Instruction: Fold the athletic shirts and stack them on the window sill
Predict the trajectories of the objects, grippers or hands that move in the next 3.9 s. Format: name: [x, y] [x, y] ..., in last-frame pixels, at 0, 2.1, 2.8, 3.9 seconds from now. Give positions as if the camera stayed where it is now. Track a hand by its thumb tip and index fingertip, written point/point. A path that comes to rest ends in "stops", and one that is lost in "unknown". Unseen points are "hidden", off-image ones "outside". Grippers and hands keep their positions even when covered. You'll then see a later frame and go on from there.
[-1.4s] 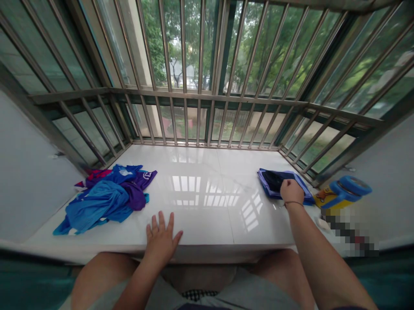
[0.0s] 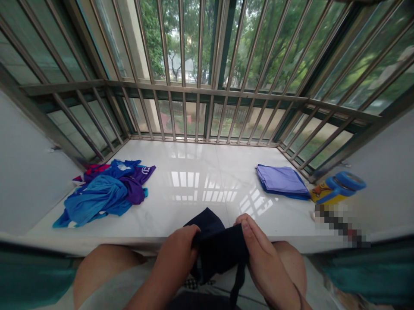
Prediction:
black shirt: [219, 245] [120, 187] stops
lavender shirt: [282, 179] [282, 179] [283, 178] [215, 243]
right hand: [243, 224]/[236, 234] [269, 187]/[269, 186] [279, 183]/[277, 185] [254, 221]/[248, 229]

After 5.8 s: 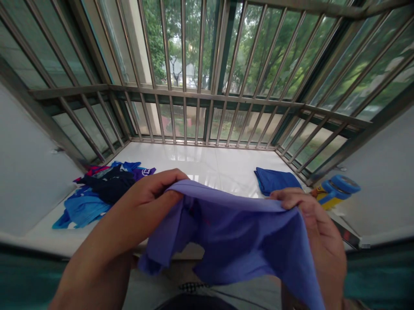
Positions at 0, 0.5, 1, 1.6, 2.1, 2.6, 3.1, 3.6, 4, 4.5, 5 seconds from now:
lavender shirt: [233, 232] [213, 210] [208, 242] [123, 189] [118, 225] stops
dark blue shirt: [278, 181] [278, 181] [278, 181] [278, 181] [264, 186] [243, 194] [210, 228] [226, 215] [212, 247] [110, 183] [105, 198]
left hand: [189, 187]/[193, 195] [183, 185]/[186, 186] [201, 207]/[209, 199] [131, 208]/[132, 191] [146, 216]/[142, 207] [216, 239]/[212, 210] [157, 219]/[169, 200] [139, 192]/[146, 173] [211, 235]/[221, 219] [115, 201]/[94, 187] [167, 235]/[169, 222]
right hand: [296, 207]/[278, 205] [260, 196]/[252, 193] [240, 283]/[227, 259] [264, 187]/[266, 188] unknown

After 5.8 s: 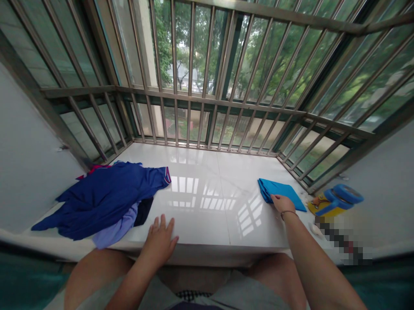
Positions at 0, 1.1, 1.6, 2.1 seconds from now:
turquoise shirt: [282, 194] [267, 202] [249, 257] [113, 170]
left hand: [173, 236]/[171, 219] [197, 246]/[195, 221] [191, 237]/[190, 247] [97, 183]/[84, 169]
right hand: [272, 195]/[272, 199] [301, 195]/[295, 195] unknown

